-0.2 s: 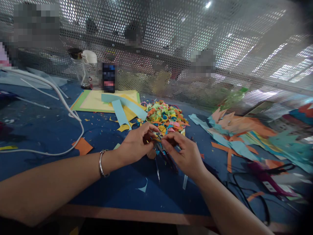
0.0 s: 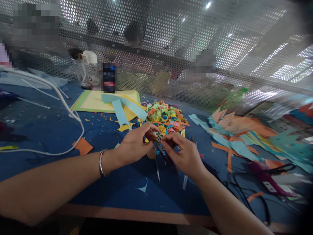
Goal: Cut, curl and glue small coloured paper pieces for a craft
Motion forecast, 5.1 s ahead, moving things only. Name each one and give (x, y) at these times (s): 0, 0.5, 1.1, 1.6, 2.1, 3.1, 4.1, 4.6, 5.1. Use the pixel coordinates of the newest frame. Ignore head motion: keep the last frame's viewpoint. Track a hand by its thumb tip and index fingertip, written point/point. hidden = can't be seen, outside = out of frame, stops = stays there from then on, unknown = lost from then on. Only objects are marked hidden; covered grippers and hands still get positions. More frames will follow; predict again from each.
small yellow and blue paper piece: (158, 138) (159, 139) (160, 142) (158, 143) (155, 141) (148, 158) stops
left hand: (152, 143)/(158, 133) (154, 142)/(158, 134) (163, 145)/(158, 139) (153, 142)/(155, 136) (150, 141)/(152, 137) (148, 156)/(152, 150) (147, 119)/(140, 123) (116, 91)/(114, 89) (116, 92)/(113, 89)
right hand: (162, 142)/(162, 145) (162, 142)/(163, 147) (164, 143)/(164, 147) (164, 142)/(165, 146) (159, 143)/(160, 147) (157, 150)/(156, 152) (151, 156)/(151, 158) stops

